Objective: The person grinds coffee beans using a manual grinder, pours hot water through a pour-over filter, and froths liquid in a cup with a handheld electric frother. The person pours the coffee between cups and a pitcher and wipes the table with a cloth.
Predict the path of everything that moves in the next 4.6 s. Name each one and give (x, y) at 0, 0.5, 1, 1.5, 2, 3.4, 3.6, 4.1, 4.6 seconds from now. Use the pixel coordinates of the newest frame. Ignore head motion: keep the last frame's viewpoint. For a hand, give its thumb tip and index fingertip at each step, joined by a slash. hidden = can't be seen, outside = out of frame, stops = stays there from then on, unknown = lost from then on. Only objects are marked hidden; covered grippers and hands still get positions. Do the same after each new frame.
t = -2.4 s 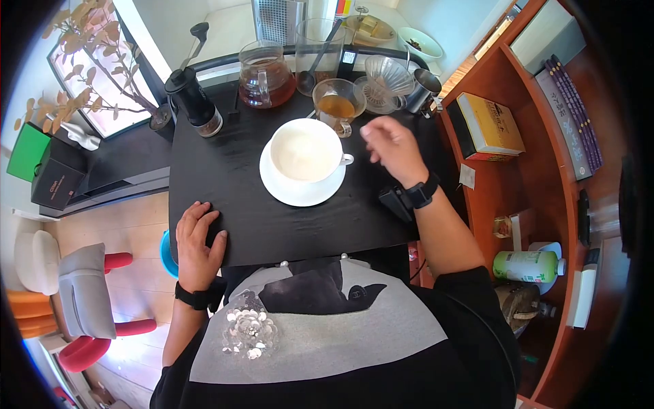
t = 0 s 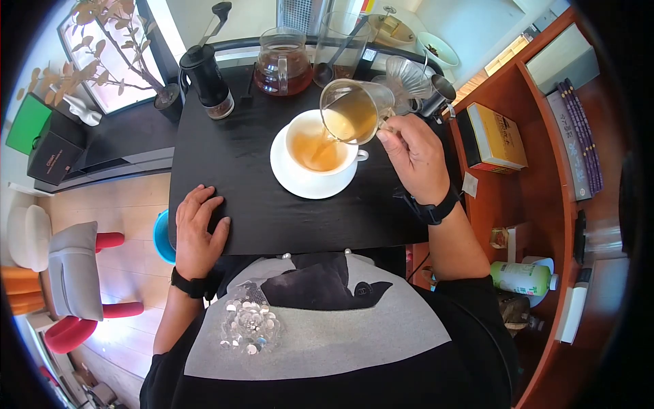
clear glass cup with handle: (356, 110) (353, 108) (346, 109) (385, 93) (370, 103) stops
black handheld electric frother: (366, 63) (366, 63) (366, 63) (366, 63) (366, 63) (418, 21) (383, 141) (316, 237) (376, 201)
left hand: (222, 221)/(219, 202) (222, 221)/(218, 201) (221, 221)/(218, 202) (222, 222)/(218, 202) (223, 222)/(219, 202) (221, 222)/(218, 204) (236, 219)/(234, 192) (328, 240)/(333, 212) (290, 203)/(296, 186)
right hand: (385, 135)/(390, 128) (378, 139)/(385, 131) (372, 149)/(380, 137) (412, 115)/(400, 121) (394, 123)/(384, 127) (475, 11)/(463, 13) (466, 88)/(448, 88) (375, 210)/(369, 187) (363, 208)/(361, 189)

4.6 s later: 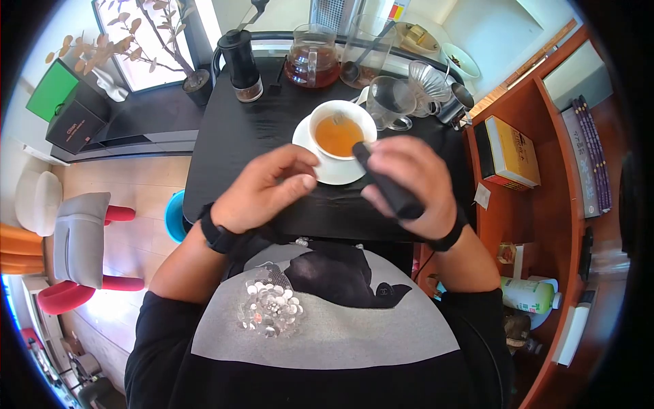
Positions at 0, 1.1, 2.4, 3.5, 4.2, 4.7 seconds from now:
black handheld electric frother: (389, 184) (398, 96) (382, 96) (347, 86) (337, 88) (328, 76)
right hand: (376, 187)/(376, 163) (386, 99)/(389, 92) (366, 106)/(376, 95) (383, 152)/(377, 147) stops

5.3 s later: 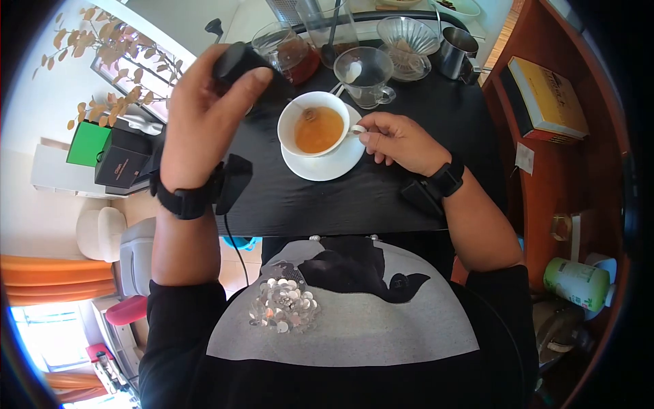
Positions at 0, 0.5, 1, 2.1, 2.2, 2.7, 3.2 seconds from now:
black handheld electric frother: (253, 74) (288, 86) (285, 92) (260, 79) (275, 78) (281, 81) (283, 88)
left hand: (269, 79)/(256, 61) (296, 85)/(282, 69) (299, 92)/(284, 74) (276, 81)/(260, 64) (288, 80)/(272, 62) (295, 84)/(277, 63) (294, 92)/(276, 70)

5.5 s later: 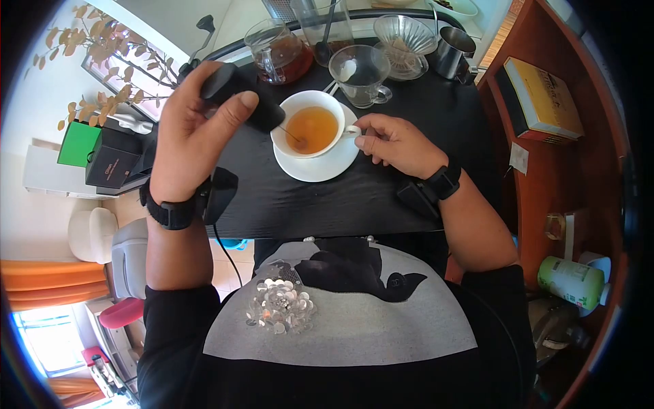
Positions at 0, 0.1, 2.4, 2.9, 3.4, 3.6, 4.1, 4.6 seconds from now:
black handheld electric frother: (243, 97) (236, 81) (210, 94) (185, 129) (175, 135) stops
left hand: (254, 97)/(245, 76) (252, 81)/(240, 63) (207, 95)/(200, 72) (160, 129)/(164, 116) (148, 141)/(154, 124) stops

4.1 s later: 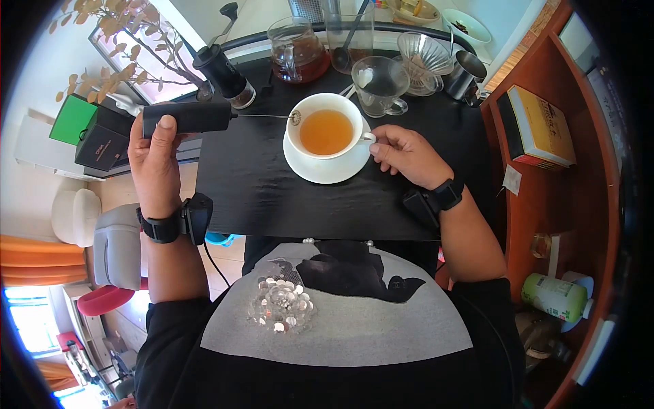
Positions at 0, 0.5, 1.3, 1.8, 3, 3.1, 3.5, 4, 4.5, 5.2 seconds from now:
black handheld electric frother: (189, 118) (190, 120) (193, 123) (195, 125) (193, 137) (194, 140) (206, 164) (230, 191) (256, 89) (302, 75)
left hand: (161, 118)/(167, 103) (162, 119)/(169, 106) (167, 120)/(174, 108) (168, 121)/(176, 112) (170, 136)/(177, 124) (174, 142)/(178, 130) (197, 172)/(196, 156) (224, 213)/(232, 193) (270, 111)/(267, 86) (308, 96)/(309, 79)

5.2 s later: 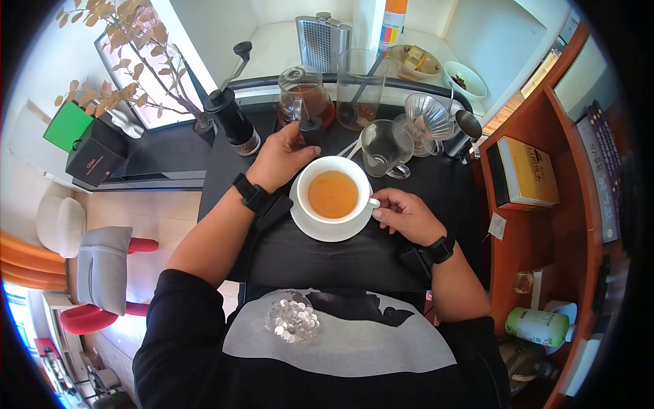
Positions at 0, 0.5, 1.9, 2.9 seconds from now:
black handheld electric frother: (312, 131) (324, 133) (346, 116) (348, 120)
left hand: (315, 153)/(317, 135) (326, 150)/(328, 135) (341, 125)/(338, 109) (256, 145)/(272, 139)

